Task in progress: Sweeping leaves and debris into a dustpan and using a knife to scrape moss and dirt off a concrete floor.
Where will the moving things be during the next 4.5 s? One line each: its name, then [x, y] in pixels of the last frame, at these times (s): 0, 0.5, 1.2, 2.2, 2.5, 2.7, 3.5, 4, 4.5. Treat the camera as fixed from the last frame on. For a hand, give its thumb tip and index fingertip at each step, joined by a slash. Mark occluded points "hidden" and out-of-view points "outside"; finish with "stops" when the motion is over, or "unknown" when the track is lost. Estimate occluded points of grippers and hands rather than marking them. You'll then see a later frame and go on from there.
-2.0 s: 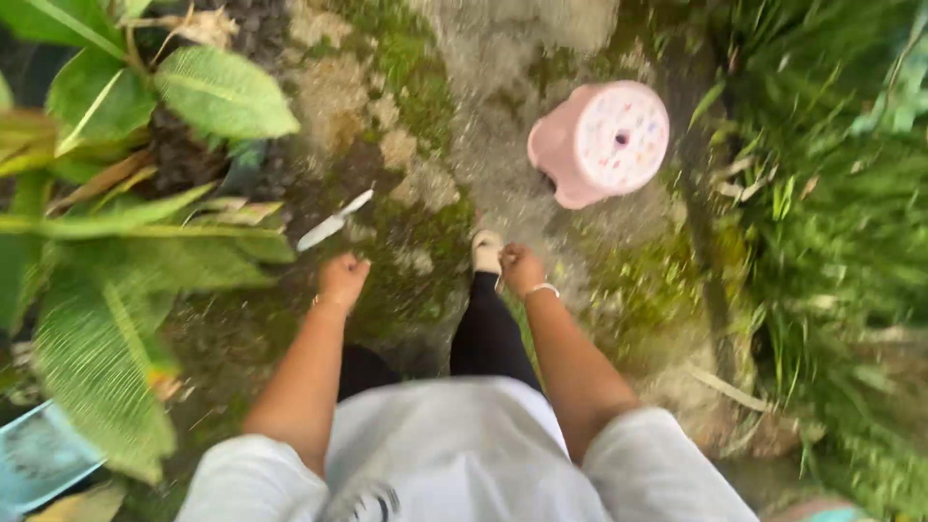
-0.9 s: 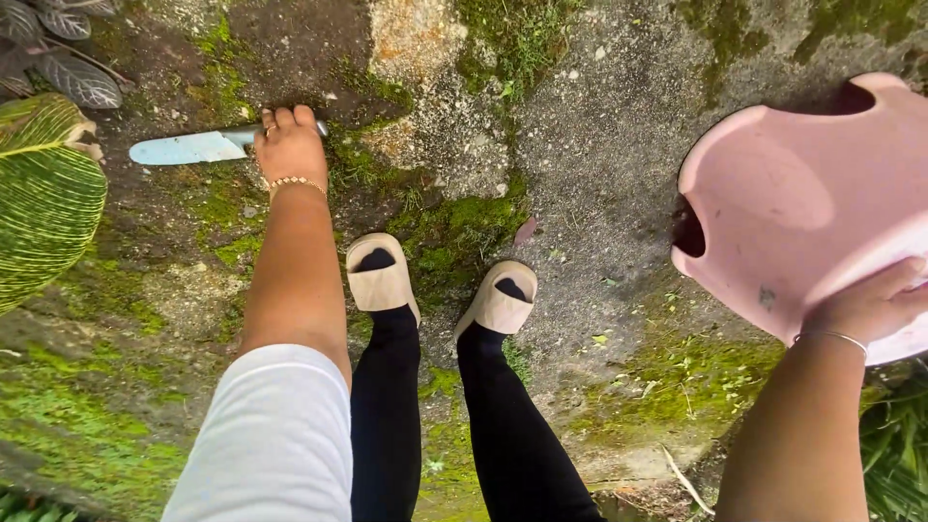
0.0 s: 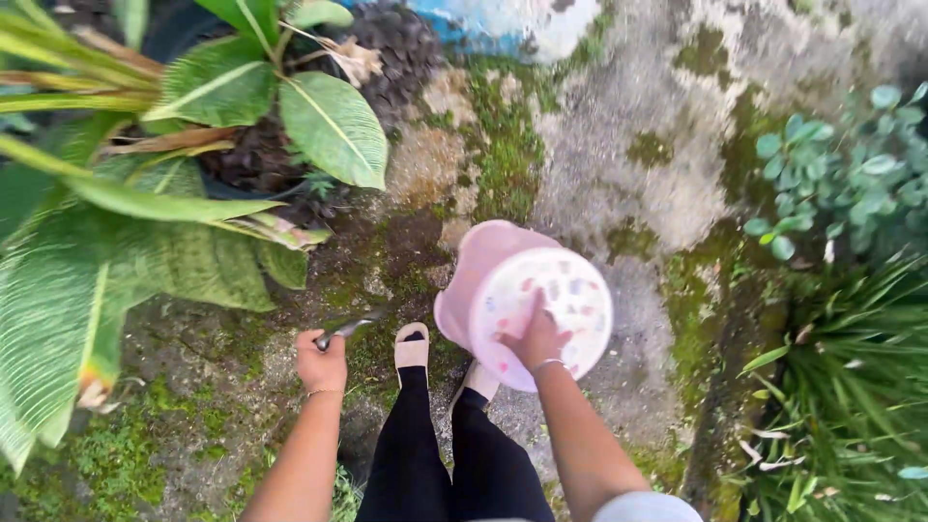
pink plastic stool: [528, 304] [493, 396] outside outside outside outside outside outside outside
large steel knife: [348, 329] [316, 415] outside outside outside outside outside outside outside
left hand: [338, 334]/[322, 331] [326, 491]/[330, 470] outside outside outside outside outside outside outside
right hand: [497, 335]/[550, 286] [463, 432]/[468, 335] outside outside outside outside outside outside outside

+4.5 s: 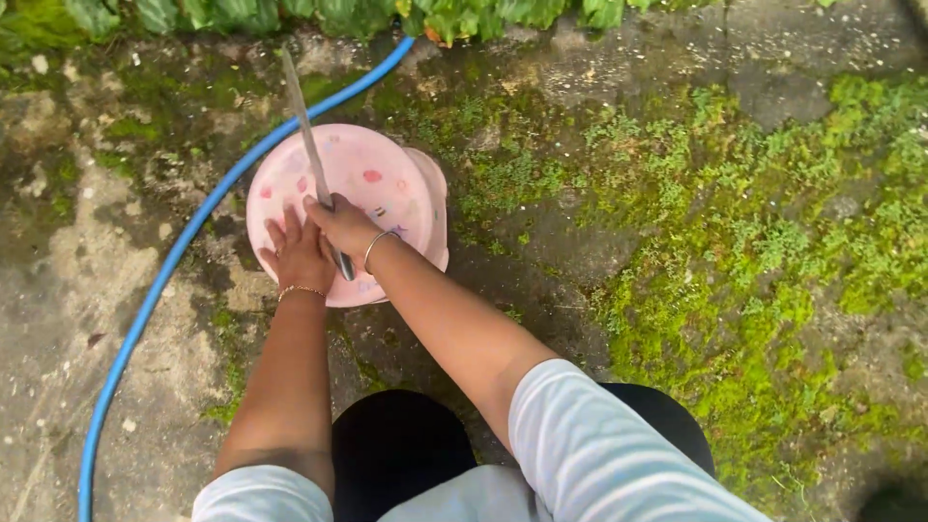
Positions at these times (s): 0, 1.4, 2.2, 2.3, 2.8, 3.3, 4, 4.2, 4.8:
large steel knife: [316, 162] [530, 199] [524, 206] [532, 190] [505, 223] [491, 218] [569, 199] [563, 207] [566, 183]
left hand: [325, 233]/[314, 200] [442, 171]/[431, 171] stops
right hand: [306, 196]/[313, 204] [531, 238]/[546, 229] [527, 236]/[542, 230] [530, 226]/[545, 220] [523, 252]/[529, 243] [510, 236]/[510, 228] [560, 240]/[576, 233] [554, 243]/[569, 238] [565, 225]/[577, 217]

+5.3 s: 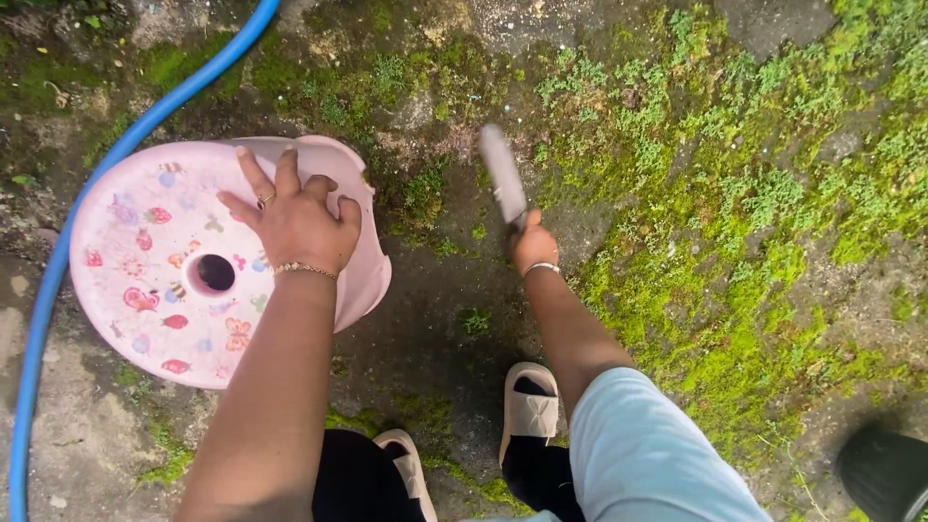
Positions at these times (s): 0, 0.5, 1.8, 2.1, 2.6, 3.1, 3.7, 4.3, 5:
pink plastic stool: [225, 260] [225, 260] [200, 300] [188, 299] [193, 295] stops
large steel knife: [506, 184] [467, 227] [423, 251] [426, 218] [401, 191] [346, 166] [360, 137] [402, 125] [377, 170]
left hand: [345, 205]/[333, 196] [344, 203]/[334, 198] [320, 256]/[314, 247] [260, 193]/[231, 158] [270, 202]/[257, 189] stops
right hand: [514, 235]/[530, 223] [479, 260]/[490, 244] [447, 282]/[457, 273] [450, 256]/[458, 247] [421, 225]/[432, 213] [384, 207]/[370, 181] [381, 178]/[375, 151] [409, 163]/[413, 139] [406, 215]/[396, 192]

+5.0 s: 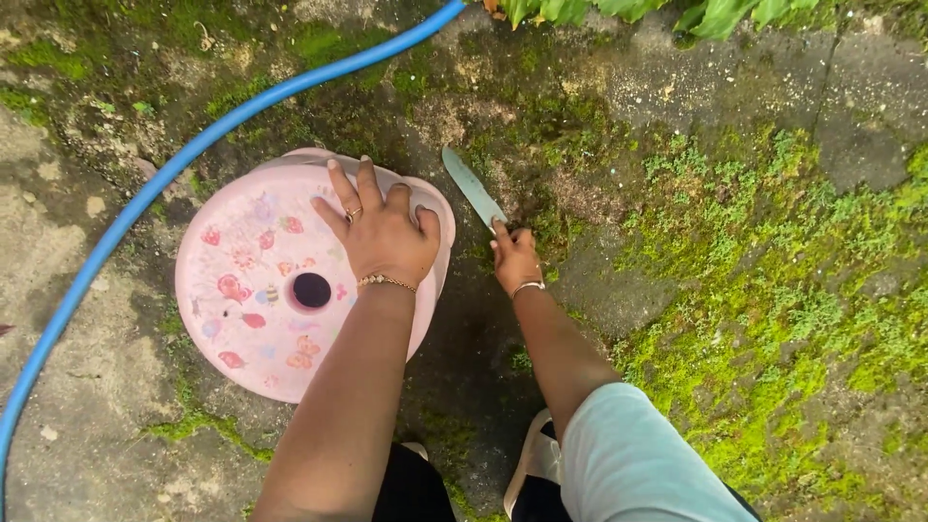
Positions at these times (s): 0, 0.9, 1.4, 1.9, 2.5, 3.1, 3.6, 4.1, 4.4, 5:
large steel knife: [478, 196] [430, 135] [497, 133] [558, 151] [561, 136] [513, 167] [535, 152] [559, 172] [578, 143] [508, 277]
right hand: [492, 244]/[490, 220] [446, 185]/[445, 158] [494, 184]/[503, 164] [543, 195]/[556, 187] [547, 177]/[562, 161] [517, 217]/[522, 194] [532, 200]/[542, 181] [549, 213]/[563, 191] [571, 189]/[585, 173] [526, 321]/[526, 297]

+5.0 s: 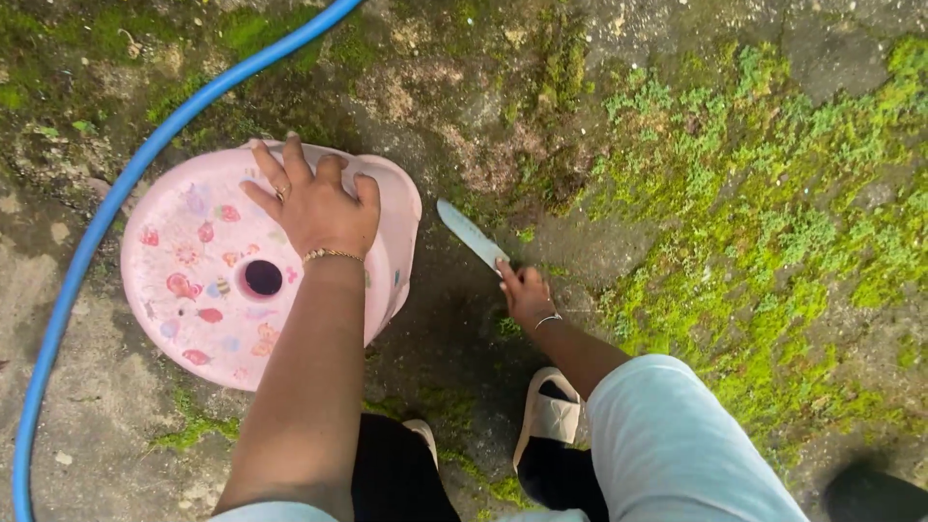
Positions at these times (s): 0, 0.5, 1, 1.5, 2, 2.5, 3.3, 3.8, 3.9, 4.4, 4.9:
large steel knife: [480, 242] [489, 193] [519, 277] [507, 184] [545, 278] [521, 246] [520, 171] [563, 198] [563, 169] [557, 181] [630, 174]
left hand: [361, 182]/[345, 170] [357, 182]/[340, 174] [358, 183]/[343, 172] [351, 181]/[337, 174] [348, 184]/[335, 179] [347, 182]/[337, 172] [349, 179]/[336, 173] [351, 179]/[337, 175] [348, 180]/[335, 174] [350, 183]/[337, 178] [345, 187]/[329, 184]
right hand: [504, 284]/[500, 260] [508, 237]/[507, 213] [555, 308]/[527, 290] [538, 224]/[526, 202] [587, 315]/[555, 281] [565, 275]/[533, 255] [549, 215]/[543, 191] [581, 240]/[581, 219] [583, 222]/[575, 194] [580, 230]/[571, 206] [617, 209]/[630, 195]

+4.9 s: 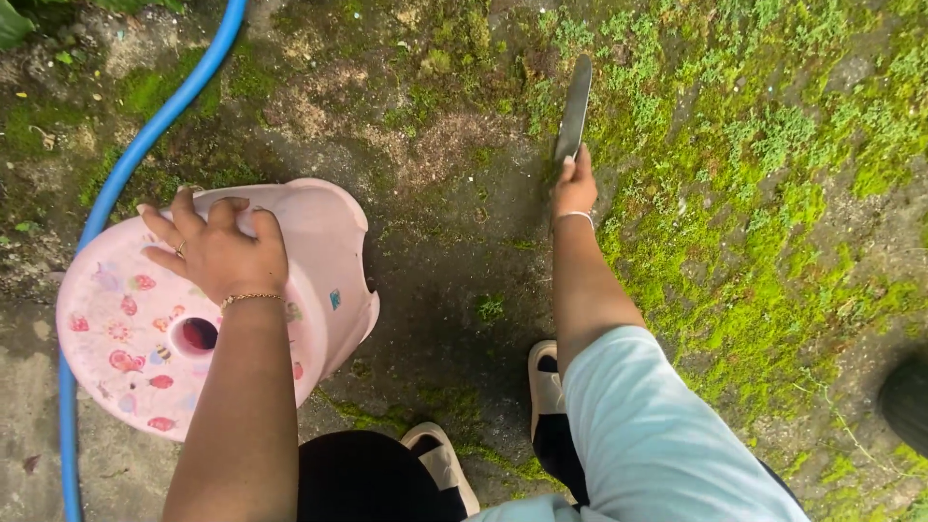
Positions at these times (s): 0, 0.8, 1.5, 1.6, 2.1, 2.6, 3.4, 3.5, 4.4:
pink plastic stool: [215, 306] [298, 288] [312, 232] [317, 227] [306, 231] stops
large steel knife: [573, 122] [592, 170] [628, 155] [631, 147] [614, 119] [581, 115] [545, 87] [536, 79] [679, 87]
left hand: [258, 219]/[246, 219] [389, 236]/[377, 227] [414, 170]/[401, 153] [421, 171]/[410, 157] [424, 172]/[412, 160] [425, 171]/[412, 161] [426, 172]/[411, 161] [426, 170]/[411, 157] [411, 169]/[405, 162]
right hand: [568, 161]/[579, 144] [586, 207]/[604, 189] [612, 186]/[633, 174] [610, 178]/[632, 167] [605, 146]/[626, 129] [577, 142]/[594, 120] [545, 104]/[560, 82] [536, 116]/[550, 91] [656, 120]/[683, 108]

